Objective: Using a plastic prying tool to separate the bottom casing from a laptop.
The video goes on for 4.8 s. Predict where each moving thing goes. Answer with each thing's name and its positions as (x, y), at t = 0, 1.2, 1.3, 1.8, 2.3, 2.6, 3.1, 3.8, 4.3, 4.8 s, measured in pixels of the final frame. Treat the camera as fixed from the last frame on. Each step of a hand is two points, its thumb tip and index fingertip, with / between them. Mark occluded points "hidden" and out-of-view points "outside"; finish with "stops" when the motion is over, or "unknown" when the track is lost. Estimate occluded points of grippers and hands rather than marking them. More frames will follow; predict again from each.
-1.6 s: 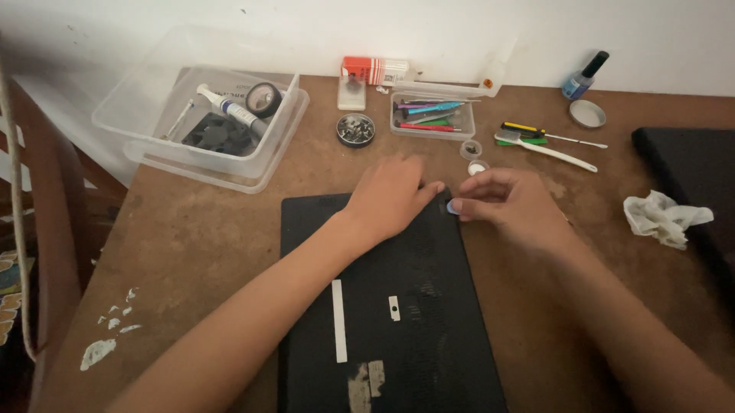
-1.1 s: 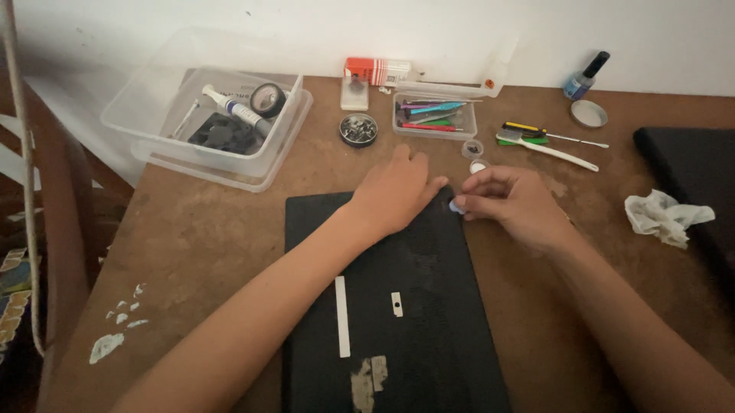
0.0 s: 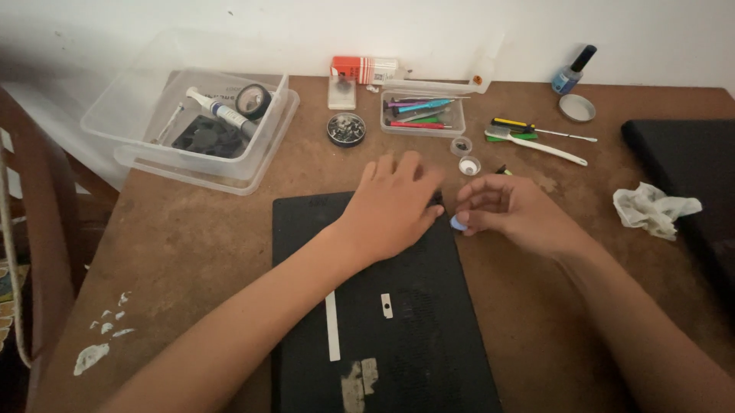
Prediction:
black laptop with white stickers on its underside: (377, 313) (377, 311) (377, 310) (373, 309) (379, 284) (384, 276) (382, 280) (384, 278) stops
blue plastic prying pick: (458, 223) (472, 279) (477, 293) (467, 285) (461, 241) (478, 258) (479, 263) (487, 273) (496, 284) (505, 300)
left hand: (442, 211)/(430, 187) (443, 245)/(461, 253) (445, 244)/(458, 252) (445, 249)/(455, 249) (427, 190)/(423, 202) (436, 204)/(433, 205) (458, 262)/(460, 228) (454, 251)/(456, 251) (469, 274)/(469, 255) (471, 275)/(467, 252)
right hand: (462, 220)/(456, 202) (476, 272)/(471, 260) (480, 287)/(477, 272) (473, 286)/(475, 271) (466, 241)/(464, 218) (483, 260)/(481, 237) (484, 266)/(484, 245) (489, 275)/(491, 260) (496, 280)/(491, 265) (505, 294)/(493, 275)

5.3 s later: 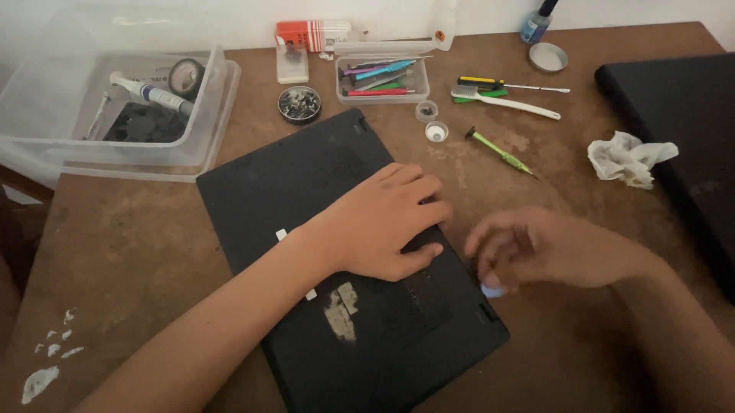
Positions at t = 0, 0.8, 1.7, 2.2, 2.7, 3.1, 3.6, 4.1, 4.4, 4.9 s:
black laptop with white stickers on its underside: (349, 259) (348, 260) (344, 237) stops
blue plastic prying pick: (493, 289) (468, 258) (537, 239) (520, 238) (509, 252) (504, 268) (465, 344) (445, 383) stops
left hand: (438, 251)/(432, 226) (446, 257)/(436, 229) (501, 299)/(500, 220) (503, 236)/(493, 220) (506, 230)/(498, 222) (502, 233)/(491, 218) (501, 231)/(494, 222) (499, 229)/(494, 221) (499, 229)/(493, 221) (491, 222)/(492, 219)
right hand: (485, 277)/(468, 258) (472, 253)/(465, 231) (540, 238)/(544, 222) (530, 237)/(534, 219) (519, 249)/(519, 224) (516, 270)/(514, 242) (472, 349)/(477, 321) (456, 376)/(465, 352) (449, 381)/(476, 361) (458, 370)/(487, 349)

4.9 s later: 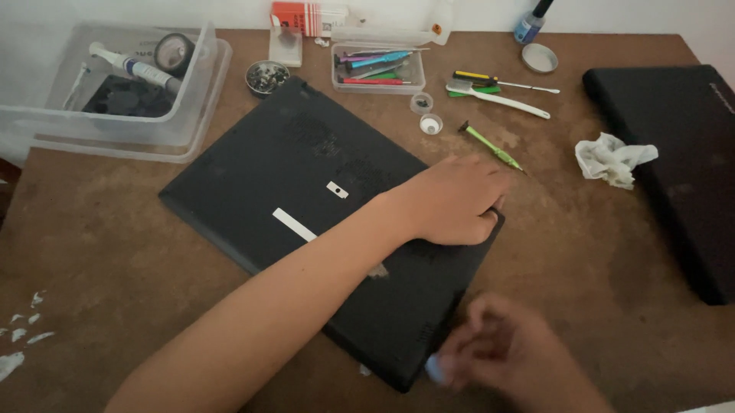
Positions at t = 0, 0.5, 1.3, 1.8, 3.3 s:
black laptop with white stickers on its underside: (334, 223) (336, 224) (361, 231) (369, 236) (365, 252)
blue plastic prying pick: (435, 368) (496, 255) (518, 291) (515, 284) (513, 225)
left hand: (485, 214)/(485, 211) (484, 211)/(479, 210) (270, 158)/(247, 122) (260, 171)/(213, 162) (432, 148)/(379, 139)
right hand: (449, 358)/(478, 337) (506, 248)/(530, 229) (520, 283)/(504, 257) (524, 279)/(511, 238) (519, 216)/(504, 202)

